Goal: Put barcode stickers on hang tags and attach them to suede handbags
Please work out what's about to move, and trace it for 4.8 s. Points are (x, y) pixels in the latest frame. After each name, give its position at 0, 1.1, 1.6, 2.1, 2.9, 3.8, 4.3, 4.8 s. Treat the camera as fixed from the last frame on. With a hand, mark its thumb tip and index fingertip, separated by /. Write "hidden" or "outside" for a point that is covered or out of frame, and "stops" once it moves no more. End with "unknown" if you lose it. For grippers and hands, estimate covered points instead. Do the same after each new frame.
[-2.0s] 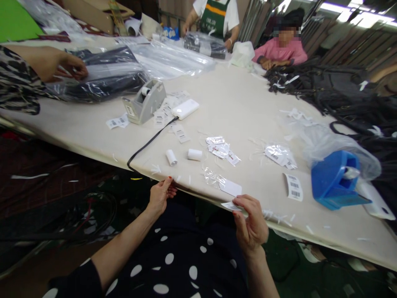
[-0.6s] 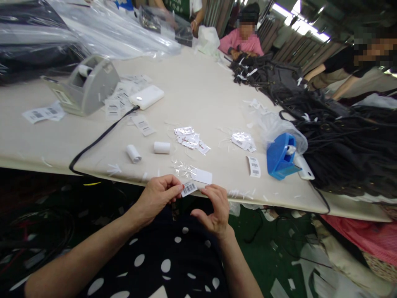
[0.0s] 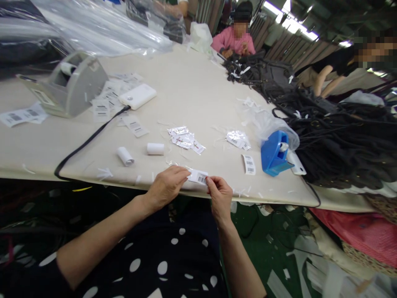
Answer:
white hang tag with string: (195, 175) (196, 175) (198, 176) (199, 176) (196, 177) (204, 162) (208, 166) (228, 150)
left hand: (186, 177)/(191, 175) (190, 180)/(193, 182) (189, 180)/(195, 180) (190, 181)/(196, 180) (187, 175)/(184, 173) (211, 165)/(205, 162) (203, 168)/(194, 171) unknown
right hand: (209, 179)/(207, 182) (203, 175)/(203, 178) (204, 176)/(206, 174) (204, 186)/(205, 178) (208, 178)/(207, 176) (212, 162)/(211, 161) (217, 160)/(220, 163) (239, 141)/(239, 147)

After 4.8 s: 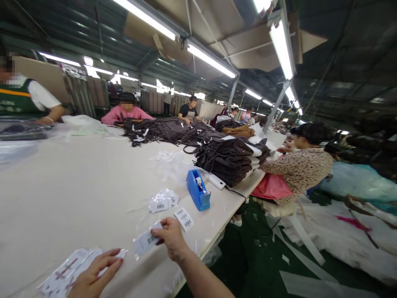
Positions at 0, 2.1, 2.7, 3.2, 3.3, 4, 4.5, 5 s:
right hand: (151, 224)/(159, 224) outside outside outside outside outside outside outside

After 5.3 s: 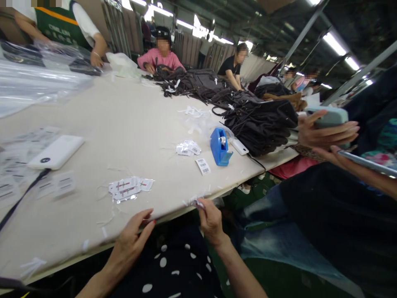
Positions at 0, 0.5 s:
left hand: (153, 226)/(154, 214) (136, 223)/(134, 206)
right hand: (202, 209)/(196, 203) (219, 200)/(223, 193)

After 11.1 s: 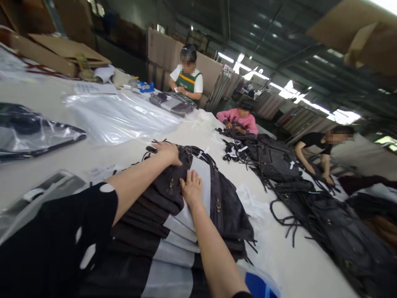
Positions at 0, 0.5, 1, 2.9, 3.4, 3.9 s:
stack of dark suede handbags: (183, 219) (171, 227) (172, 225) (167, 216) stops
left hand: (183, 164)/(173, 147) (163, 179)/(154, 172) (156, 180)/(149, 173) (92, 167)/(92, 163) (91, 180)/(104, 165) (88, 162)/(86, 161)
right hand: (181, 179)/(188, 170) (224, 197)/(227, 199) (230, 209)/(232, 211) unknown

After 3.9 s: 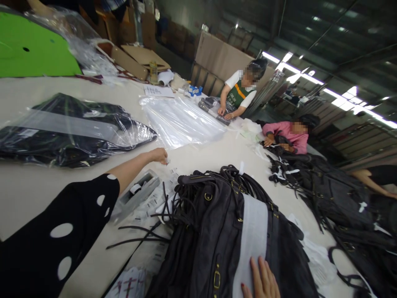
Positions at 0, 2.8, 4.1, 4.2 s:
grey hang tag with dark cord: hidden (162, 163) (192, 257) (220, 290)
left hand: (166, 164)/(164, 162) (163, 158)/(156, 161) (208, 191)/(210, 198) (228, 205)/(228, 210)

